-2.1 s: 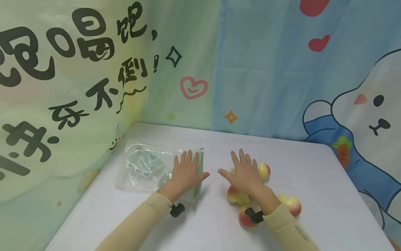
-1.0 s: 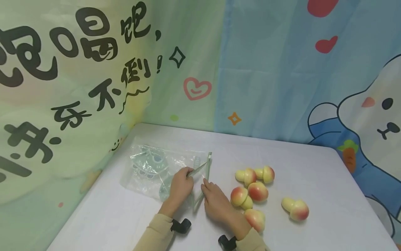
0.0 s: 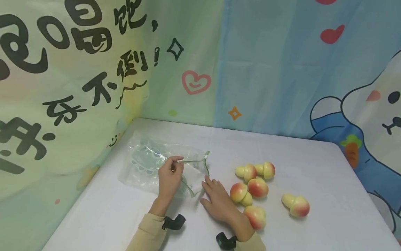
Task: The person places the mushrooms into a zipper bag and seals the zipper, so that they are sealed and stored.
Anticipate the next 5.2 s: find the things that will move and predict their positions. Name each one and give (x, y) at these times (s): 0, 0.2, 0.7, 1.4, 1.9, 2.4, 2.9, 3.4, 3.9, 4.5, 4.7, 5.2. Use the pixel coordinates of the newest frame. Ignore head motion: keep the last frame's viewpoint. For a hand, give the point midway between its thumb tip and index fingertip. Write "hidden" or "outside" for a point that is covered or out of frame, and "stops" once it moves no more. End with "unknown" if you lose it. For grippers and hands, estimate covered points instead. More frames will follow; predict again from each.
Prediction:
yellow and red toy mushroom: (241, 194) (241, 194) (241, 194) (237, 193) (235, 192) (225, 187) (211, 180) (205, 180) stops
left hand: (187, 160) (193, 161) (192, 163) (192, 161) (192, 161) (193, 162) (197, 164) stops
right hand: (207, 188) (207, 187) (216, 179) (238, 183) (237, 187) (228, 182) (214, 177) (210, 175) (208, 175) (208, 177) (208, 178) (215, 176)

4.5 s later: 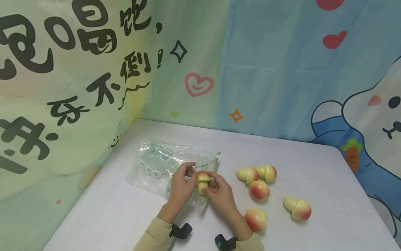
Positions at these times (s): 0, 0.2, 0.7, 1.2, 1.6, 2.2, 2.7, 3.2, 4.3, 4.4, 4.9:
yellow and red toy mushroom: (259, 190) (259, 190) (259, 190) (259, 190) (259, 190) (258, 190) (261, 189) (258, 180) (225, 188) stops
right hand: (210, 179) (209, 180) (216, 178) (238, 172) (265, 173) (260, 180) (260, 183) (261, 177) (225, 185) stops

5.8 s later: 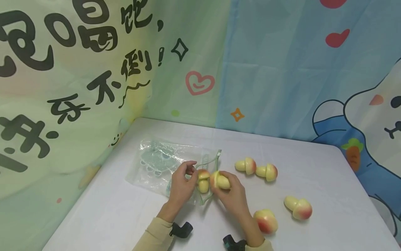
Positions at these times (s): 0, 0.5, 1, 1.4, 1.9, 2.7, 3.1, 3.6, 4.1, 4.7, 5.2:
yellow and red toy mushroom: (219, 182) (213, 182) (205, 185) stops
yellow and red toy mushroom: (266, 221) (266, 221) (266, 221) (266, 221) (266, 221) (266, 221) (265, 221) (259, 218) (235, 192) (221, 177) (213, 180)
right hand: (221, 179) (217, 178) (208, 183) (209, 181) (227, 176) (264, 192) (266, 211) (256, 212) (236, 189) (223, 173) (216, 176)

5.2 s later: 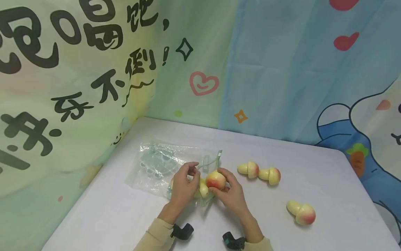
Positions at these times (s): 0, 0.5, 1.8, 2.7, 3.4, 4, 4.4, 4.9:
yellow and red toy mushroom: (216, 182) (208, 184) stops
yellow and red toy mushroom: (302, 213) (302, 213) (302, 213) (302, 213) (302, 213) (300, 209) (294, 206) (284, 194)
yellow and red toy mushroom: (271, 176) (271, 176) (271, 176) (271, 172) (258, 157) stops
right hand: (218, 178) (212, 180) (225, 174) (278, 172) (293, 173) (299, 196) (294, 195) (287, 187)

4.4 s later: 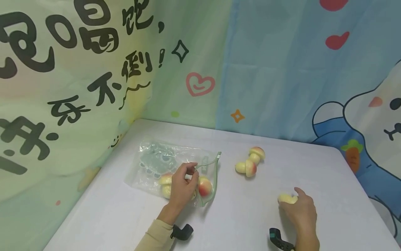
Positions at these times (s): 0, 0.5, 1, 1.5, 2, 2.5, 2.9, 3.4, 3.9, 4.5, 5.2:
yellow and red toy mushroom: (291, 203) (281, 192) (260, 180) (230, 183) (214, 185) (206, 185) (204, 185) stops
right hand: (291, 193) (284, 184) (263, 176) (235, 180) (219, 182) (212, 182) (210, 183) (228, 170) (252, 164) (251, 166) (248, 170)

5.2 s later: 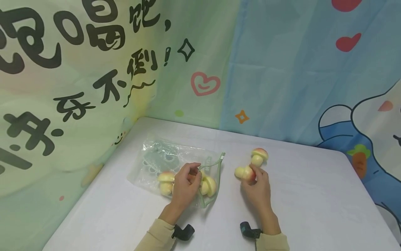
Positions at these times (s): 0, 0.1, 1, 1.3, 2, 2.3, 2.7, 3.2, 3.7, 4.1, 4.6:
yellow and red toy mushroom: (246, 174) (244, 175) (227, 182) (225, 184) (213, 186) (211, 186) (207, 184) stops
right hand: (251, 172) (250, 172) (234, 179) (230, 182) (218, 184) (215, 184) (213, 182) (223, 179) (258, 168) (263, 156) (261, 154)

